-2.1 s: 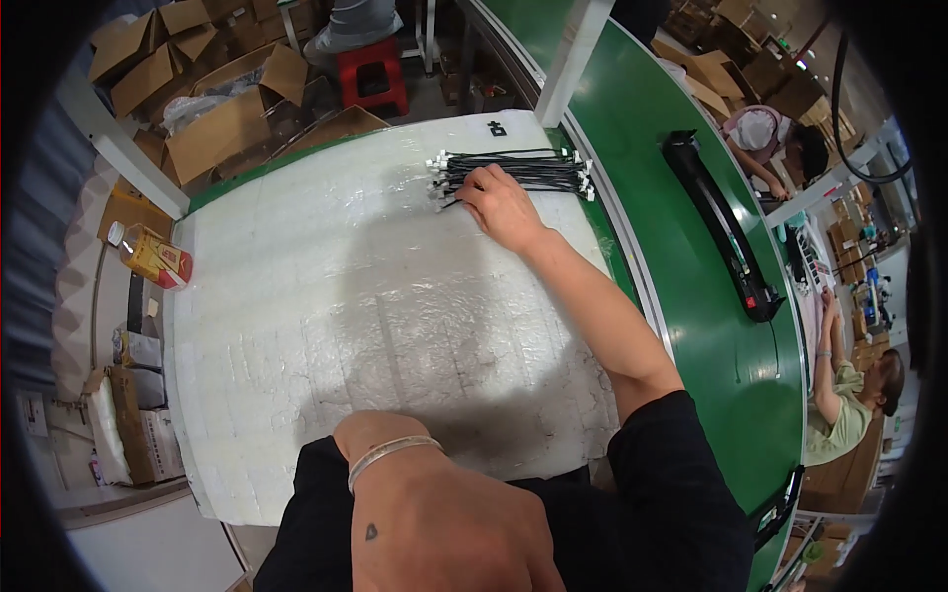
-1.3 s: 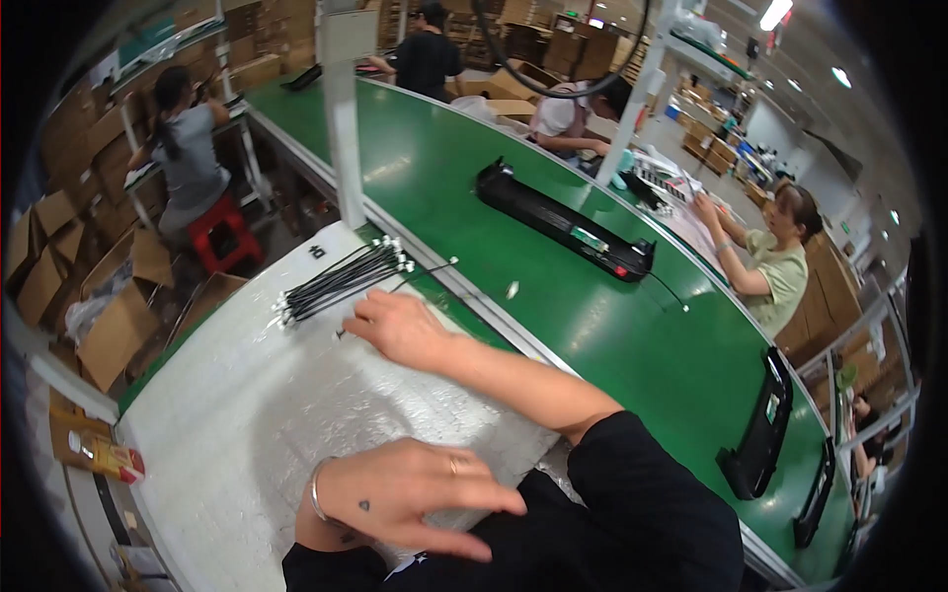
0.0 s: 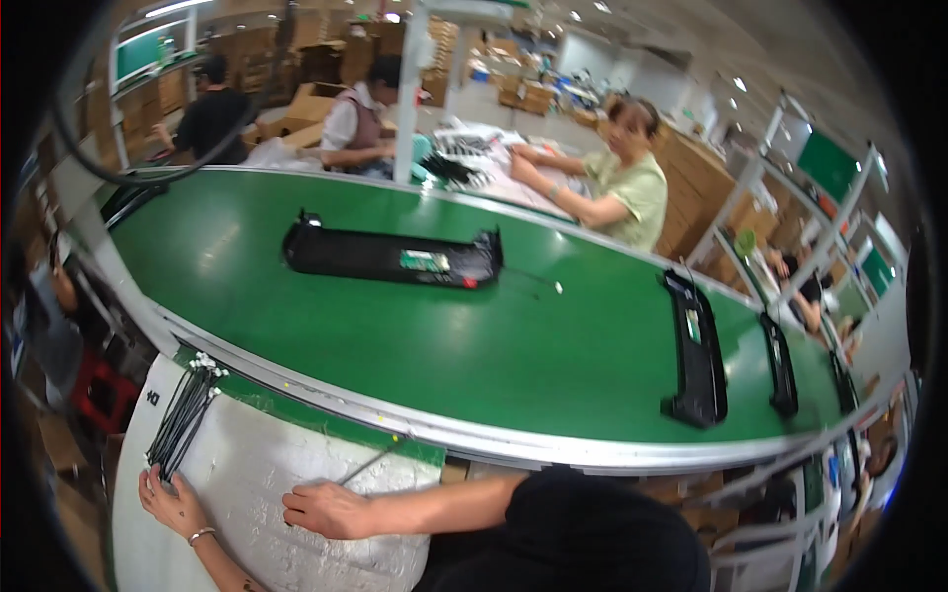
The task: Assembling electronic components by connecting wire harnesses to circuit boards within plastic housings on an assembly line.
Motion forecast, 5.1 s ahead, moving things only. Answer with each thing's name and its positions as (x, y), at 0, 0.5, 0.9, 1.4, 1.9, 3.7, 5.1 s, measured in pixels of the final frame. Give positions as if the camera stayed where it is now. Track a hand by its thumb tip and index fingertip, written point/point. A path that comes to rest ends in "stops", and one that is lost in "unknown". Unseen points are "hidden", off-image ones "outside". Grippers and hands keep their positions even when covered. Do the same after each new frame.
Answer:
black wire harness with white connectors: (345, 480) (333, 447) (291, 501) (288, 504) (290, 497) hidden (339, 395)
black plastic housing with circuit board: hidden hidden (222, 252) (222, 252) (222, 252) (239, 252) (305, 591)
left hand: (170, 479)/(154, 473) (175, 491)/(168, 490) (173, 494)/(168, 495) (177, 497)/(163, 494) (182, 470)/(146, 448) (249, 485)/(218, 464) outside/(362, 587)
right hand: (303, 525)/(301, 519) (288, 516)/(289, 508) (267, 560)/(257, 554) (265, 555)/(259, 549) (261, 554)/(255, 548) (203, 302)/(209, 301) (311, 422)/(286, 416)

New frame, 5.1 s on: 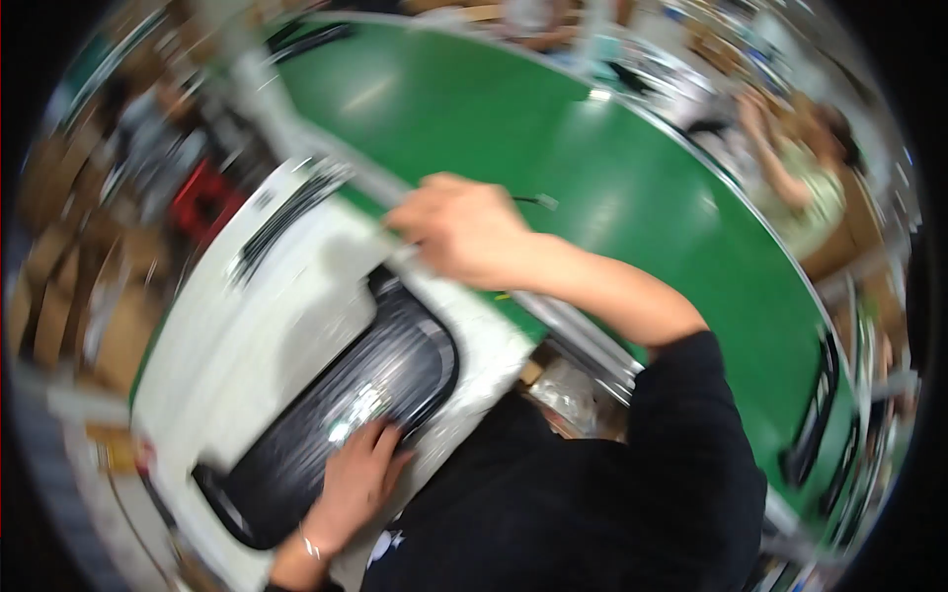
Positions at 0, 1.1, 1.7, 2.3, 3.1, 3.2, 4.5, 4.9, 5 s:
black wire harness with white connectors: (481, 203) (477, 308) (471, 317) (484, 327) (593, 134) stops
black plastic housing with circuit board: (335, 414) (357, 445) (344, 431) (362, 389) (487, 106) stops
left hand: (400, 457)/(390, 434) (368, 411)/(343, 377) (373, 434)/(341, 375) (334, 423)/(323, 358) (405, 357)/(396, 336) (404, 371)/(392, 351) (288, 325)/(294, 324) (281, 324)/(286, 328) (280, 324)/(285, 329)
right hand: (422, 242)/(399, 227) (416, 381)/(409, 379) (408, 395)/(405, 386) (445, 424)/(455, 414) (376, 222)/(369, 212) (313, 281)/(302, 275) (316, 322)/(312, 316) (314, 328)/(312, 324) (316, 329)/(311, 324)

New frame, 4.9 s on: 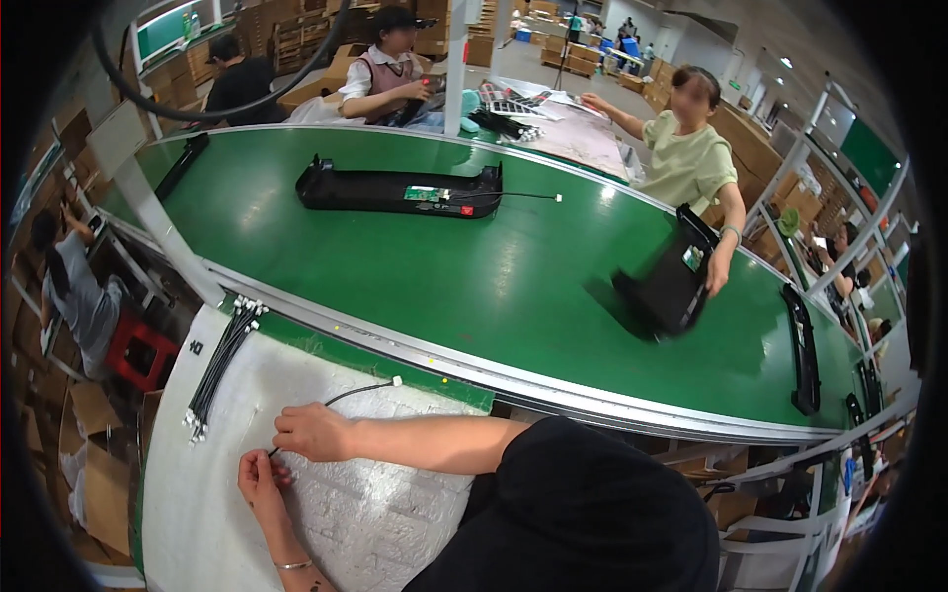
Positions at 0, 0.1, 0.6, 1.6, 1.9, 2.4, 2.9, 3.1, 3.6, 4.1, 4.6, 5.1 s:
left hand: (259, 450)/(265, 453) (259, 450)/(265, 454) (260, 452)/(262, 458) (269, 459)/(267, 462) (269, 458)/(267, 462) (272, 458)/(270, 460) (272, 456)/(271, 460) (272, 457)/(271, 460) (272, 457)/(271, 460) (268, 452)/(271, 455) (269, 457)/(272, 457) (284, 453)/(288, 457)

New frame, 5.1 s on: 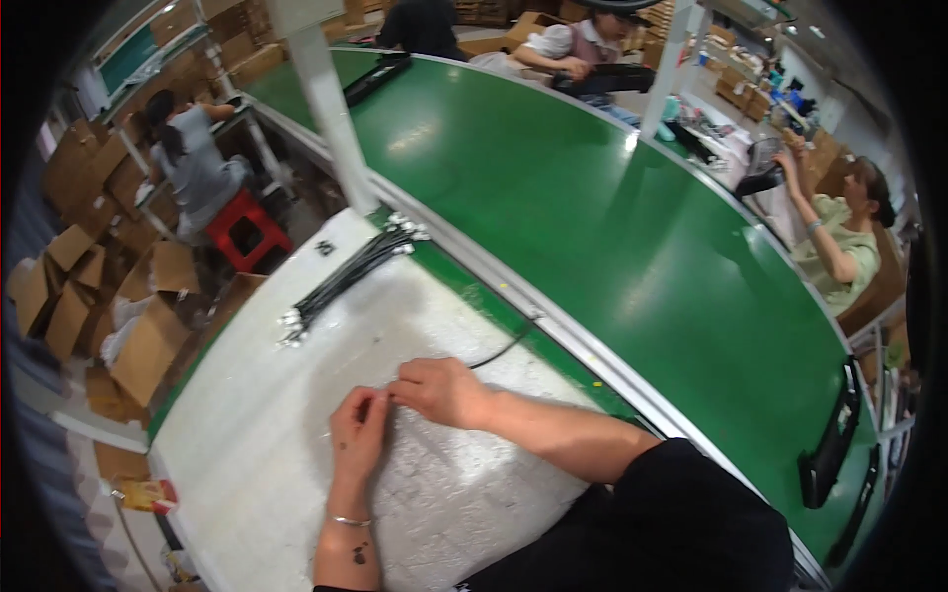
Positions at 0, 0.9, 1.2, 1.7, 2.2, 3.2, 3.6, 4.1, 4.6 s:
black wire harness with white connectors: (472, 366) (535, 209) (468, 185) (582, 236) (631, 335) (552, 393) (564, 393) (582, 379) (571, 385)
black plastic housing with circuit board: (612, 78) (612, 78) (477, 126) (522, 170) (566, 484) (416, 486) (414, 487) (418, 469) (474, 419)
left hand: (379, 396)/(381, 401) (375, 399)/(370, 411) (380, 393)/(375, 395) (376, 390)/(367, 381) (369, 541)/(367, 512) (481, 432)/(479, 439) (457, 489)/(446, 426) (454, 485)/(445, 419) (431, 483)/(428, 422)
right hand: (399, 401)/(397, 395) (475, 211)/(474, 212) (410, 185)/(412, 184) (521, 285)/(551, 271) (593, 412)/(602, 403) (507, 431)/(494, 422) (517, 442)/(505, 436) (527, 440)/(521, 435) (510, 496)/(513, 468)

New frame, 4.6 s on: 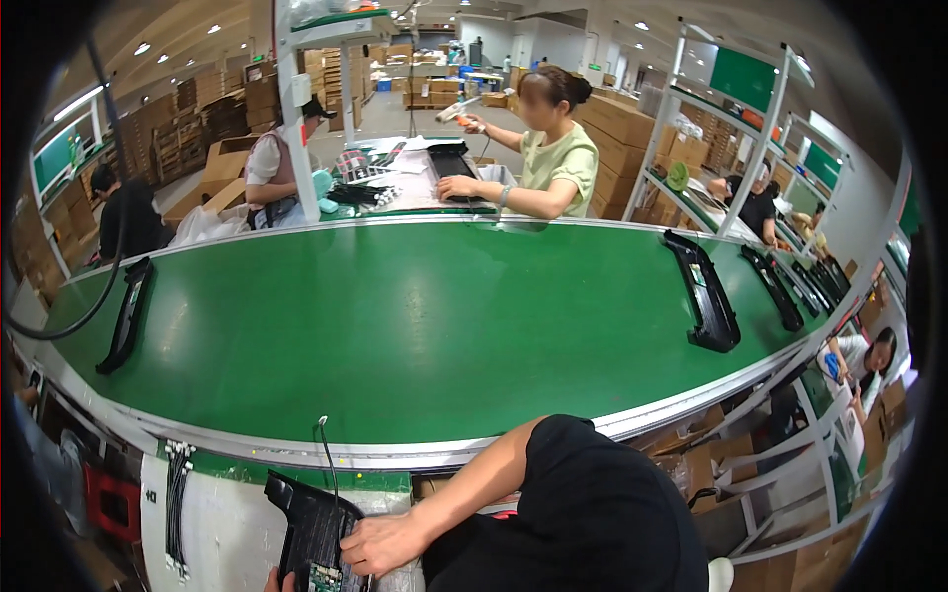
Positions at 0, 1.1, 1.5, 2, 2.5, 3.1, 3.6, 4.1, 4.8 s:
black wire harness with white connectors: (335, 491) (383, 291) stops
black plastic housing with circuit board: (315, 551) (291, 317) stops
black wire harness with white connectors: hidden hidden hidden (278, 505) (272, 522) stops
left hand: outside/(284, 573) (255, 548)/(247, 544) (251, 553)/(246, 547) (240, 571)/(242, 565) (243, 581)/(245, 578) (241, 583)/(247, 584) (242, 582)/(253, 588) (241, 580)/(251, 586) (236, 574)/(247, 579)
right hand: (386, 584)/(367, 565) (173, 528)/(167, 531) (178, 550)/(174, 550) (255, 552)/(248, 549) (258, 580)/(258, 571) stops

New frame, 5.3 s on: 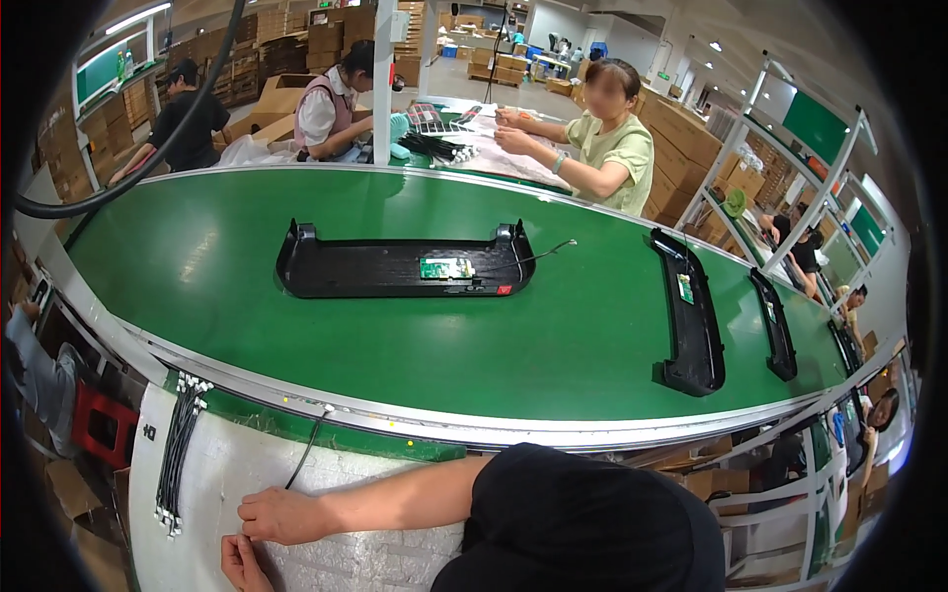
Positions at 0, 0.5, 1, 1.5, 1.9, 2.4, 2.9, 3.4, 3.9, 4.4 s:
black wire harness with white connectors: (290, 482) (290, 482) (308, 493) (309, 492) (309, 488) (297, 491) (296, 477) (309, 473) (295, 337) (292, 234)
black plastic housing with circuit board: hidden hidden hidden hidden hidden hidden (222, 233) (222, 233) (222, 233) (236, 216)
left hand: (241, 538)/(255, 552) (240, 535)/(252, 550) (234, 535)/(248, 549) (237, 531)/(252, 544) (237, 532)/(250, 543) (230, 532)/(244, 541) (236, 525)/(246, 536) (244, 523)/(253, 534) (241, 542)/(247, 542) (322, 461)/(320, 461)
right hand: (259, 541)/(265, 533) (261, 541)/(264, 535) (261, 540)/(262, 534) (264, 534)/(264, 528) (261, 532)/(260, 527) (252, 531)/(255, 527) (258, 526)/(259, 520) (270, 519)/(265, 516) (259, 385)/(262, 385) (238, 262)/(235, 260)

